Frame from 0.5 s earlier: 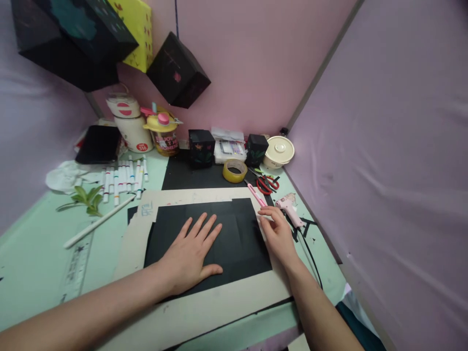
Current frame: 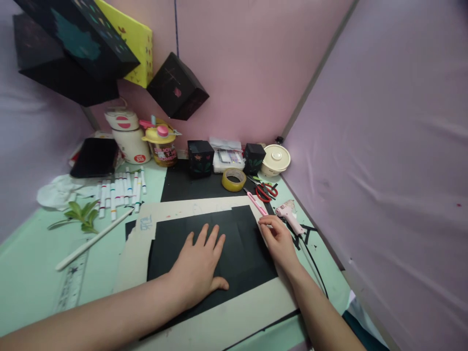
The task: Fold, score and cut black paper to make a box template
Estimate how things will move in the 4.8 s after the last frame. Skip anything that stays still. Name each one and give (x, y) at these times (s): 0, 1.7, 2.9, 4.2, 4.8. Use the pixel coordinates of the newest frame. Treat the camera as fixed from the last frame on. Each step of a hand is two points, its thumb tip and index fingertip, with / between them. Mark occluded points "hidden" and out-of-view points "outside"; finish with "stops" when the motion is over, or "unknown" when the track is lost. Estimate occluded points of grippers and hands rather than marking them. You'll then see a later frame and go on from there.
white pen: (95, 239) hidden (276, 214) (271, 213) (274, 211)
black paper sheet: (210, 256) (208, 255) (194, 251) (191, 254) (191, 254)
left hand: (229, 285)/(224, 236) (229, 285)/(224, 236) (211, 282)/(224, 244) (218, 263)/(218, 241) (221, 280)/(233, 246)

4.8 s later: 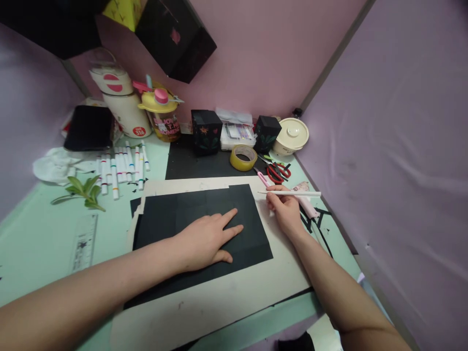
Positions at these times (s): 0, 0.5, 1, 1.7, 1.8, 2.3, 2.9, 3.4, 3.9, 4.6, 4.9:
white pen: (290, 193) (288, 193) (293, 192) (291, 194) (292, 195) (291, 194) (283, 201) stops
right hand: (268, 193)/(268, 191) (267, 193)/(267, 195) (273, 192)/(274, 199) (269, 195)/(272, 199) (270, 196)/(272, 199) (269, 195)/(271, 193) (263, 201)/(267, 205) (260, 200)/(266, 208) stops

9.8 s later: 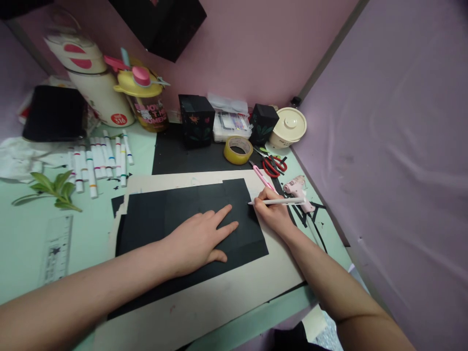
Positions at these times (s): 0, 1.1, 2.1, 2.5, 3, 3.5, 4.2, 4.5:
white pen: (276, 202) (289, 189) (275, 190) (268, 194) stops
right hand: (257, 198)/(264, 207) (267, 187)/(267, 191) (254, 193)/(255, 195) (249, 195)/(250, 201) stops

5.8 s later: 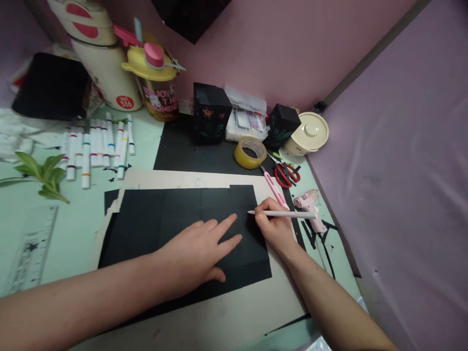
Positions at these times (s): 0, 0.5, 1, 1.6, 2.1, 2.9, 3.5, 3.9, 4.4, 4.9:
white pen: (282, 214) (291, 212) (303, 206) (301, 206) (301, 207) (300, 206) (277, 211) stops
right hand: (257, 211)/(259, 218) (264, 207)/(266, 215) (279, 198)/(279, 204) (277, 197)/(278, 204) (277, 197)/(278, 203) (275, 198)/(277, 199) (255, 205)/(255, 207) (253, 205)/(256, 214) stops

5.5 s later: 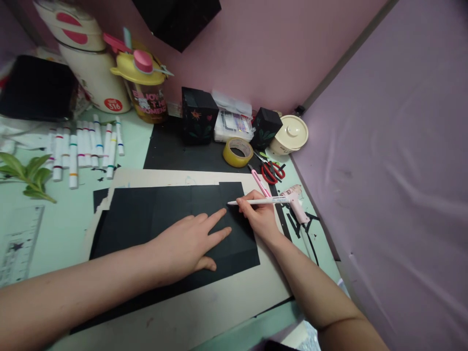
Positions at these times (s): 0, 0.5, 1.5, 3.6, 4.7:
white pen: (260, 201) (266, 201) (269, 199) (255, 210) (256, 210)
right hand: (238, 199)/(242, 209) (245, 195)/(246, 201) (249, 194)/(249, 200) (237, 197)/(232, 195) (238, 198)/(233, 195)

